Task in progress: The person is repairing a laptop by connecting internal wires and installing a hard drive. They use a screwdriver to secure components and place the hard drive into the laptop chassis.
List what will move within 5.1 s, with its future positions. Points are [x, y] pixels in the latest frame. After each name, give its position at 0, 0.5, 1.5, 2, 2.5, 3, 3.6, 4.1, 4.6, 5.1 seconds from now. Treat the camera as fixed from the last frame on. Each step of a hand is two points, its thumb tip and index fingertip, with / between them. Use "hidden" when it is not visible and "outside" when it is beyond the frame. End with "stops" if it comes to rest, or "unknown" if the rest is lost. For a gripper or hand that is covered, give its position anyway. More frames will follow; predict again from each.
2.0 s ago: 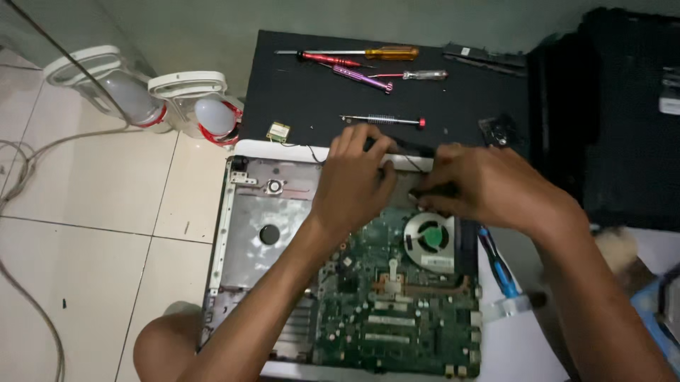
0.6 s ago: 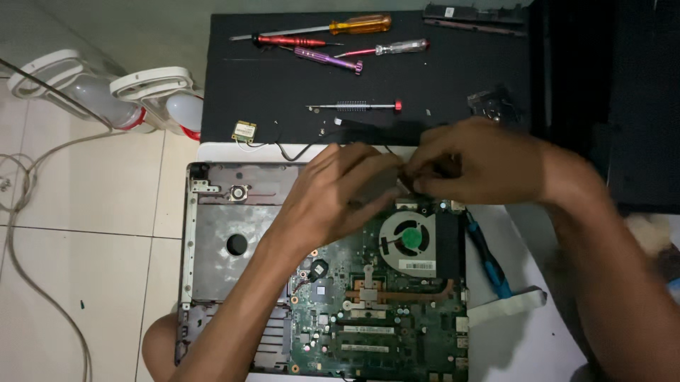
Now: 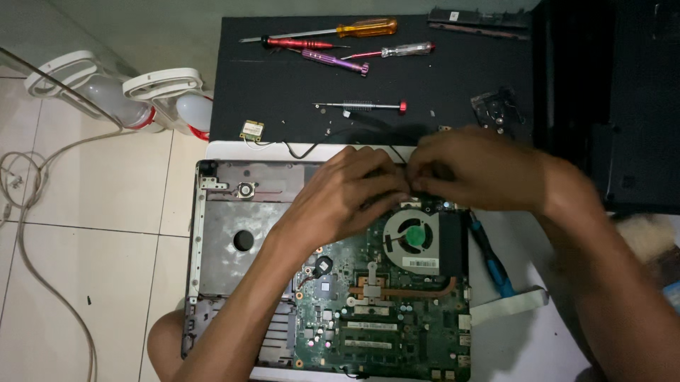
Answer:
left hand: [405, 197]/[403, 193] [403, 201]/[411, 193] [408, 205]/[414, 194] [395, 194]/[404, 188] [388, 192]/[397, 171] [390, 185]/[399, 174] [400, 206]/[399, 189] [400, 203]/[400, 194] [399, 198]/[397, 188] [400, 202]/[401, 193]
right hand: [419, 187]/[415, 192] [420, 188]/[414, 195] [424, 194]/[418, 196] [424, 196]/[411, 195] [423, 197]/[407, 194] [425, 201]/[406, 199] [424, 198]/[404, 196] stops

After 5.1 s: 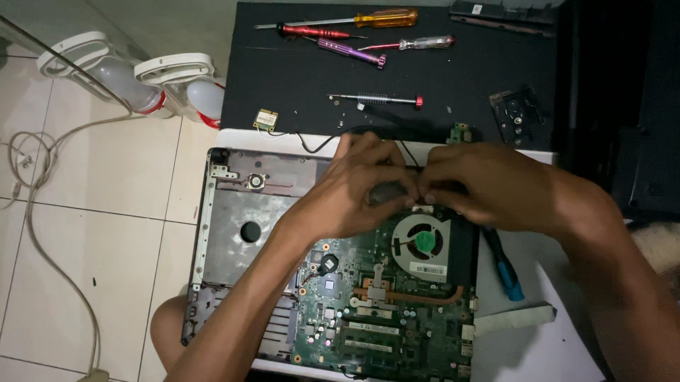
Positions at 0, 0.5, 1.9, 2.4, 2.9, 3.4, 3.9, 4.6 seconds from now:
opened laptop with exposed motherboard: [334, 263] [334, 263] [334, 263] [334, 263] [334, 263] [334, 263] [334, 263] [346, 237]
left hand: [413, 205]/[415, 196] [414, 210]/[416, 201] [413, 226]/[418, 200] [421, 237]/[418, 200] [423, 227]/[416, 202] [422, 232]/[418, 201] [420, 237]/[419, 204] [395, 154]/[407, 135]
right hand: [432, 203]/[423, 206] [434, 208]/[425, 211] [437, 237]/[442, 205] [424, 238]/[435, 198] [427, 227]/[433, 200] [429, 235]/[437, 196] [423, 230]/[432, 200] [428, 207]/[447, 163]

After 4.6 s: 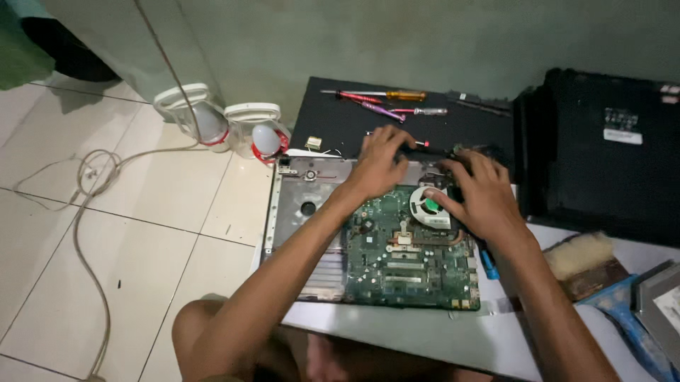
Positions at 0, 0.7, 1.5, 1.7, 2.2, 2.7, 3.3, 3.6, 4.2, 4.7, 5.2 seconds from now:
small Wi-Fi card with black antenna wire: [313, 143] [315, 142] [322, 187] [330, 196] [311, 195] [315, 181] [337, 173] [334, 174] [328, 175] [318, 168] [319, 160]
opened laptop with exposed motherboard: [369, 228] [370, 233] [368, 239] [366, 237] [367, 235] [366, 235] [363, 235] [364, 236] [367, 238] [362, 243] [359, 243]
left hand: [405, 162]/[413, 148] [379, 152]/[378, 146] [409, 171]/[414, 165] [412, 178]/[417, 172] [390, 194]/[397, 185] [392, 184]/[392, 184] [410, 163]/[407, 168] [411, 163]/[410, 167] [436, 199]/[430, 179] [434, 180]/[438, 177] [434, 184]/[439, 171]
right hand: [432, 192]/[442, 163] [444, 200]/[453, 174] [443, 204]/[444, 184] [456, 199]/[453, 193] [463, 205]/[452, 195] [475, 207]/[458, 190] [463, 210]/[454, 193] [462, 210]/[457, 192] [460, 212]/[452, 195] [486, 191]/[463, 182] [477, 202]/[461, 184]

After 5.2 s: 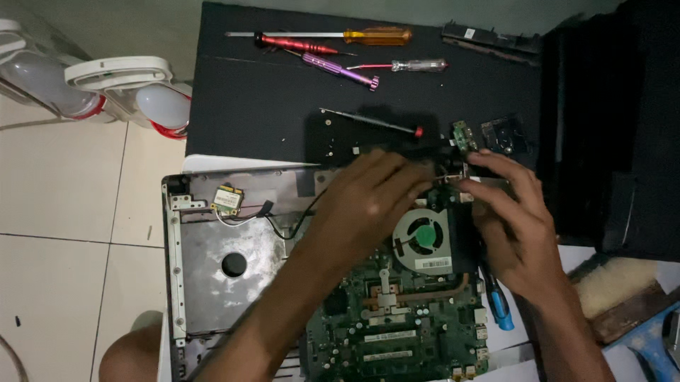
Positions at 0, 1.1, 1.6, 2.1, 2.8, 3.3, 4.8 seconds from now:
small Wi-Fi card with black antenna wire: [227, 198] [228, 201] [231, 201] [235, 199] [235, 199] [241, 199] [243, 212]
left hand: [421, 187]/[428, 170] [413, 190]/[432, 172] [415, 195]/[433, 186] [413, 196]/[416, 182] [425, 200]/[433, 189] [413, 224]/[434, 201] [388, 223]/[408, 208]
right hand: [485, 209]/[459, 183] [477, 212]/[449, 183] [468, 207]/[452, 191] [471, 205]/[453, 188] [468, 208]/[450, 194] [472, 209]/[451, 194] [453, 231]/[433, 204]

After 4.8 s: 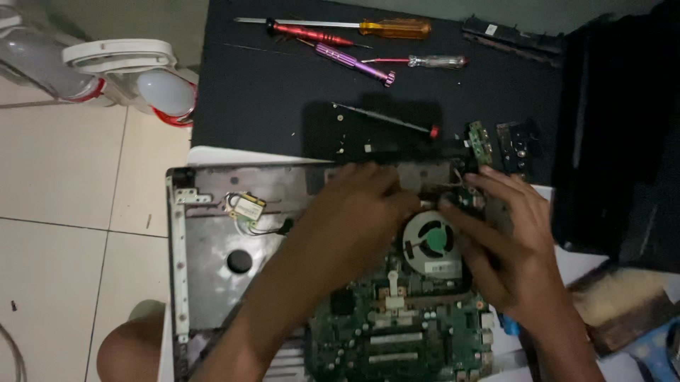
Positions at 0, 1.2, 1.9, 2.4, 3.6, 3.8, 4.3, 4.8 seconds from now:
small Wi-Fi card with black antenna wire: [249, 208] [276, 239] [265, 258] [274, 256] hidden hidden hidden hidden
left hand: [398, 225]/[419, 210] [438, 199]/[442, 188] [419, 214]/[417, 212] [423, 192]/[416, 195] [404, 227]/[405, 212] [400, 224]/[404, 217] [393, 232]/[402, 224] [371, 237]/[384, 236]
right hand: [464, 235]/[445, 207] [465, 201]/[468, 198] [472, 207]/[456, 194] [466, 202]/[460, 188] [446, 225]/[436, 208] [459, 223]/[443, 207] [456, 227]/[436, 196] [448, 229]/[432, 194]

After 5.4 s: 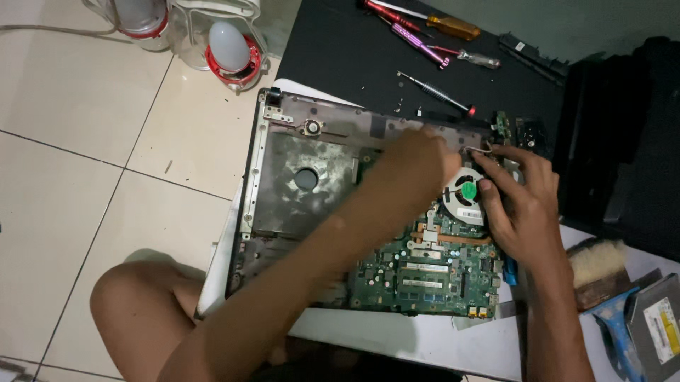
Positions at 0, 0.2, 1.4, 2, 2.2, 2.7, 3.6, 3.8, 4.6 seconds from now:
small Wi-Fi card with black antenna wire: hidden [329, 229] [325, 221] [329, 215] [333, 224] [347, 242] [403, 304] [416, 289] [429, 281]
left hand: [444, 166]/[435, 154] [422, 205]/[435, 191] [418, 201]/[416, 196] [421, 210]/[431, 205] [432, 219]/[434, 217] [428, 233]/[434, 220] [436, 277]/[443, 257] [435, 259]/[448, 244] [442, 206]/[444, 201]
right hand: [484, 182]/[475, 154] [484, 184]/[475, 154] [488, 184]/[476, 163] [490, 184]/[479, 164] [490, 185]/[477, 162] [489, 186]/[478, 164] [453, 247]/[461, 249] [466, 242]/[470, 238] [473, 229]/[471, 221]

